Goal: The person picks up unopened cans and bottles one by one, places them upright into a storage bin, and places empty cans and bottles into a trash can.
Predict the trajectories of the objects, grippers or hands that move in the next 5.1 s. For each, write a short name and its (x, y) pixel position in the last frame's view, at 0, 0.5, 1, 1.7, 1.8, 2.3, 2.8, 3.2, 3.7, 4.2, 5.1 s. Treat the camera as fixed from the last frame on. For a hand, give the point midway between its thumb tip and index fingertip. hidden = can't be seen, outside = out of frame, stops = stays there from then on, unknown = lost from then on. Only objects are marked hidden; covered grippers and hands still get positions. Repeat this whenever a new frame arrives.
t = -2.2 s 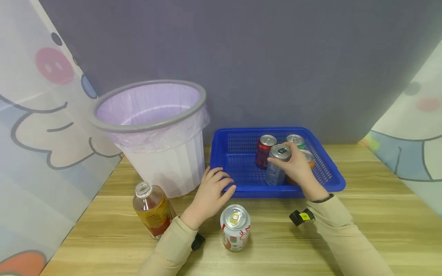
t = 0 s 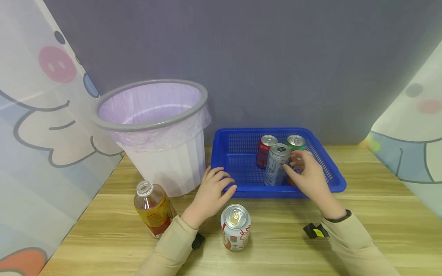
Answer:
white and red cola can: (235, 228) (235, 228) (235, 228) (235, 228) (235, 228) (235, 228) (236, 227) (236, 227) (238, 227) (237, 223) (237, 208)
right hand: (290, 162) (291, 177) (288, 180) stops

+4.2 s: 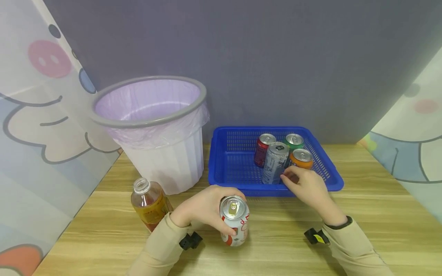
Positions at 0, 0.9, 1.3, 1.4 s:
white and red cola can: (235, 221) (235, 207) (237, 187) (237, 184)
left hand: (241, 226) (242, 207) (243, 183) (243, 180)

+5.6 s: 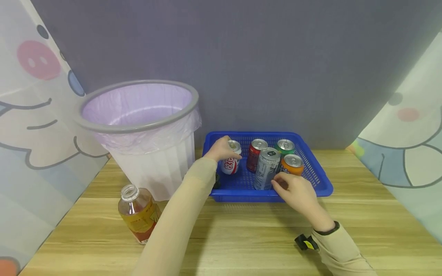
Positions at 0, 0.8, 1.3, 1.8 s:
left hand: (235, 149) (235, 145) (234, 142) (235, 129)

